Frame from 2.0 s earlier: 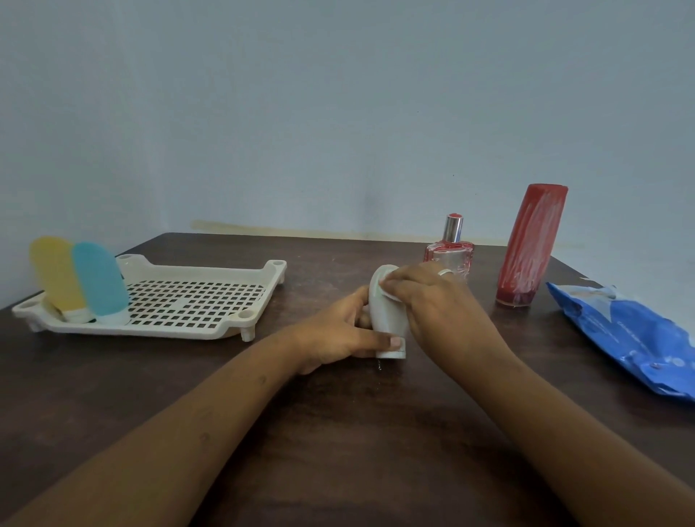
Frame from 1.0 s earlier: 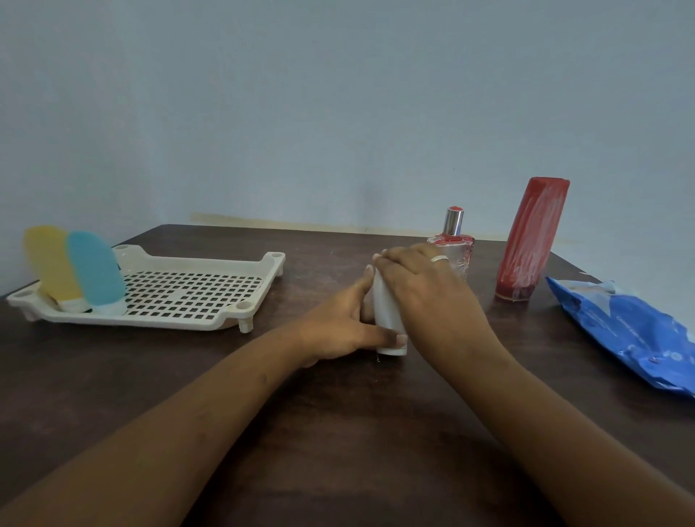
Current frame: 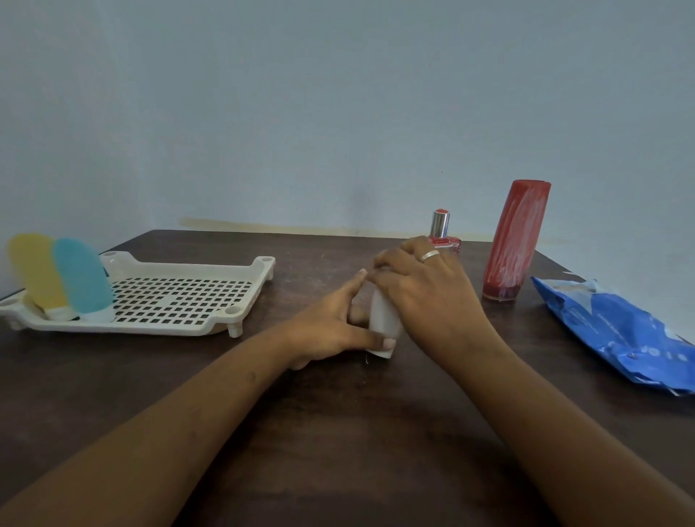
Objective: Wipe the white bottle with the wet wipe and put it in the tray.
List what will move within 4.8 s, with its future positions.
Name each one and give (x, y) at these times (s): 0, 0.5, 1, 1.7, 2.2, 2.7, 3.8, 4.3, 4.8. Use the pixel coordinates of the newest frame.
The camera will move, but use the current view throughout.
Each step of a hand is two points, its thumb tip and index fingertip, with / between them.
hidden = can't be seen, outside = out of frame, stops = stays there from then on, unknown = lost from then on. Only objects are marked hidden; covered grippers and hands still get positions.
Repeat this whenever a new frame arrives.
white squeeze bottle: (383, 313) (389, 307) (369, 294) (346, 269) (373, 304) (352, 279) (353, 280) (342, 258) (355, 257)
white wet wipe: (385, 284) (414, 274) (397, 303) (407, 286) (377, 286) (367, 303) (397, 291) (390, 289) (382, 293)
left hand: (398, 348)/(372, 270) (388, 343)/(362, 273) (378, 328)/(355, 271) (369, 292)/(319, 245) (395, 332)/(367, 267) (375, 324)/(339, 254) (368, 312)/(365, 272) (362, 286)/(317, 235) (379, 292)/(316, 204)
right hand: (391, 292)/(382, 285) (415, 270)/(395, 246) (397, 294)/(375, 273) (402, 278)/(392, 264) (382, 292)/(362, 271) (382, 308)/(348, 301) (384, 294)/(376, 284) (382, 282)/(378, 273) (378, 278)/(368, 279)

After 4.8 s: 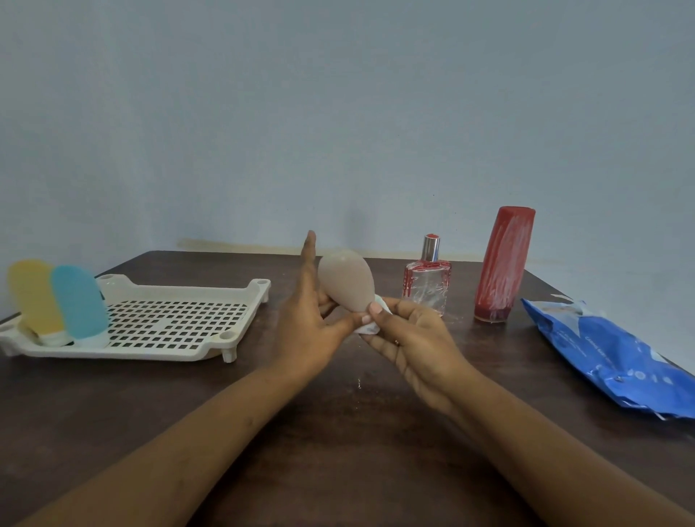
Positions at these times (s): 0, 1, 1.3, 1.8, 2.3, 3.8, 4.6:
white squeeze bottle: (347, 283) (340, 282) (342, 303) (379, 319) (368, 316) (375, 321) (387, 311)
white wet wipe: (374, 317) (386, 347) (406, 313) (410, 290) hidden (378, 305) (411, 296)
left hand: (372, 316)/(310, 232) (372, 319)/(316, 244) (367, 335)/(294, 250) (378, 354)/(335, 252) (360, 333)/(330, 229) (368, 330)/(398, 248) (365, 325)/(385, 250)
right hand: (370, 304)/(361, 303) (365, 305)/(351, 329) (407, 281)/(388, 291) (417, 266)/(398, 250) (392, 308)/(357, 275) (383, 303)/(367, 295) (415, 293)/(405, 281)

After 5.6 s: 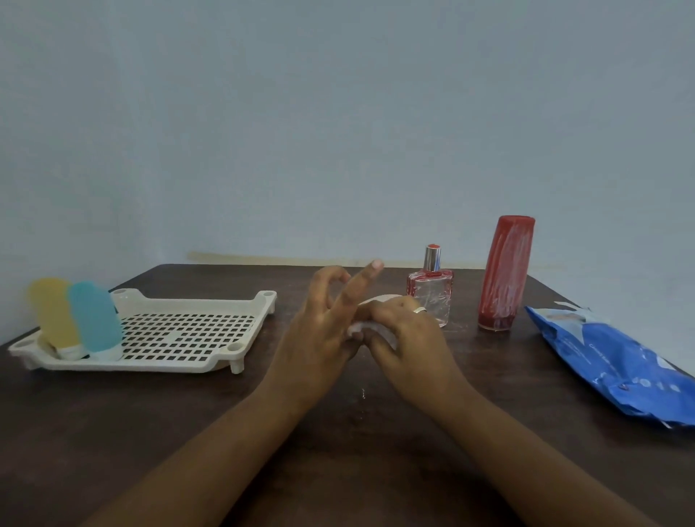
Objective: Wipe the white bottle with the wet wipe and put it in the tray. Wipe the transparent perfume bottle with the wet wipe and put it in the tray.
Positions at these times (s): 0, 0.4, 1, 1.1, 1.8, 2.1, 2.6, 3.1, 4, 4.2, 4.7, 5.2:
white squeeze bottle: (380, 301) (346, 288) (360, 309) (360, 309) (196, 275) (143, 295) (137, 311) (131, 315) (129, 316) (136, 316) stops
white wet wipe: (357, 328) (382, 320) (386, 340) (382, 341) (262, 323) (279, 325) (285, 331) (290, 330) (297, 331) (312, 328) (449, 298) (466, 279)
left hand: (364, 333)/(380, 260) (350, 305)/(313, 250) (364, 328)/(353, 301) (362, 331)/(351, 303) (223, 282)/(182, 258) (164, 300)/(131, 282) (161, 316)/(98, 289) (157, 315)/(110, 307) (159, 316)/(104, 309) (187, 316)/(154, 297) (385, 313)/(387, 286) (454, 263)/(434, 246)
right hand: (361, 328)/(343, 322) (375, 319)/(364, 311) (382, 331)/(368, 303) (383, 333)/(368, 303) (264, 313)/(258, 257) (280, 315)/(279, 279) (285, 321)/(280, 287) (289, 320)/(286, 284) (295, 322)/(291, 288) (311, 321)/(301, 295) (451, 309)/(441, 298) (466, 287)/(458, 263)

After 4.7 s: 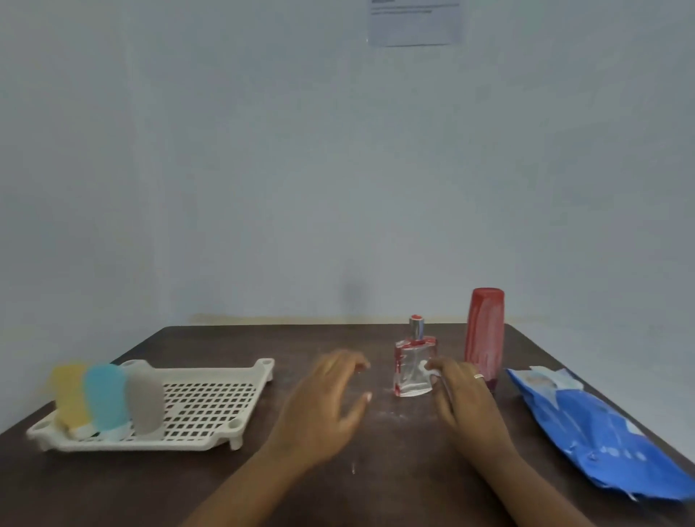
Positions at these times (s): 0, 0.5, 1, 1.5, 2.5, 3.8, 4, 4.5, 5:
white wet wipe: (430, 369) (444, 350) (450, 348) (402, 342) (385, 356) (389, 358) (391, 354) (366, 359) (404, 349)
transparent perfume bottle with red trim: (414, 363) (418, 366) (414, 369) (375, 403) (378, 403) (374, 402) (376, 401) (366, 406) (379, 403)
left hand: (370, 391)/(371, 365) (436, 331)/(418, 314) (424, 336)/(400, 305) (383, 370)/(359, 329) (385, 370)/(369, 335) (350, 368)/(379, 336) (348, 369)/(378, 337) (338, 374)/(377, 337) (358, 365)/(377, 337)
right hand: (433, 381)/(422, 369) (445, 358)/(437, 335) (449, 355)/(443, 333) (407, 341)/(395, 329) (386, 354)/(373, 344) (391, 352)/(387, 352) (399, 346)/(393, 345) (366, 380)/(358, 372) (413, 345)/(402, 333)

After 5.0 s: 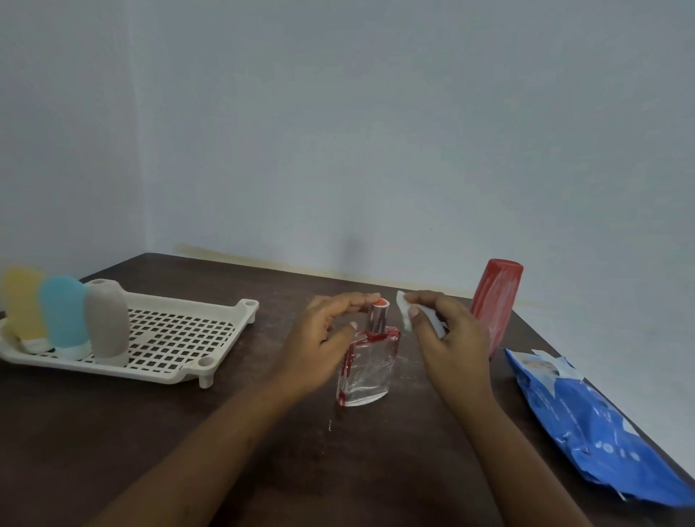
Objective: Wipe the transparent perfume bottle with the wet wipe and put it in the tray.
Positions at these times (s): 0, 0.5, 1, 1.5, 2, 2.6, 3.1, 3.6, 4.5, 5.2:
white wet wipe: (405, 310) (403, 334) (413, 312) (409, 313) (406, 314) (388, 332) (387, 331) (380, 359) (352, 330) (359, 348)
transparent perfume bottle with red trim: (368, 363) (371, 364) (368, 361) (343, 371) (370, 361) (368, 365) (357, 362) (347, 359) (348, 364) (342, 364)
left hand: (351, 320)/(377, 292) (361, 317)/(377, 292) (323, 316)/(373, 290) (318, 326)/(372, 290) (359, 323)/(375, 293) (379, 324)/(375, 309) (365, 318)/(364, 288) (351, 316)/(353, 292) (344, 311)/(348, 309) (334, 303)/(336, 302)
right hand: (416, 308)/(407, 293) (413, 325)/(392, 316) (431, 309)/(411, 299) (347, 371)/(338, 346) (422, 313)/(409, 303) (397, 325)/(378, 319) (394, 329)/(382, 324) (379, 359)/(371, 344) (337, 350)/(326, 336) (342, 343)/(335, 333)

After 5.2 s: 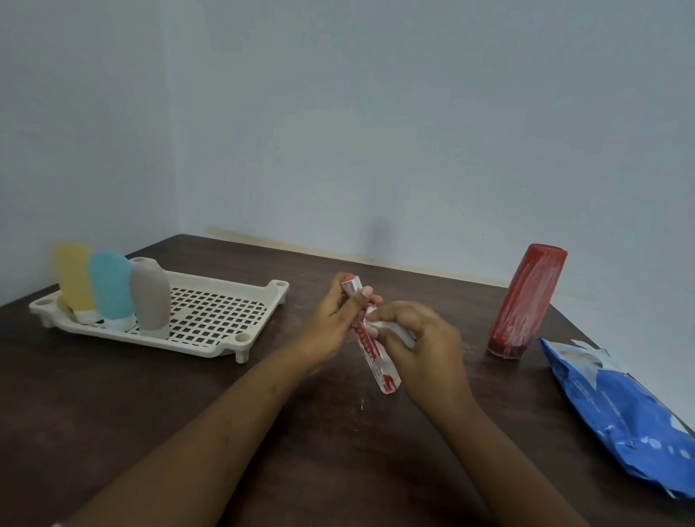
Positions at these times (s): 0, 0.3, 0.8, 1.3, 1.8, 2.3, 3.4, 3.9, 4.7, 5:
white wet wipe: (393, 330) (395, 351) (384, 356) (370, 365) (341, 357) (377, 379) (387, 365) (391, 359) (374, 340) (378, 325)
transparent perfume bottle with red trim: (374, 346) (360, 339) (353, 339) (347, 334) (351, 319) (353, 332) (349, 336) (344, 339) (353, 344) (364, 353)
left hand: (367, 285)/(369, 284) (353, 281)/(357, 281) (342, 279)/(349, 288) (334, 278)/(339, 285) (343, 275)/(346, 285) (340, 274)/(344, 284) (350, 298)/(345, 289) (344, 294)/(349, 285) (341, 270)/(349, 287) (353, 274)/(369, 293)
right hand: (375, 324)/(368, 314) (373, 350)/(368, 341) (366, 354)/(357, 348) (354, 365)/(344, 360) (342, 358)/(334, 356) (355, 385)/(349, 378) (364, 373)/(360, 363) (368, 366)/(368, 361) (380, 340)/(363, 323) (382, 327)/(369, 306)

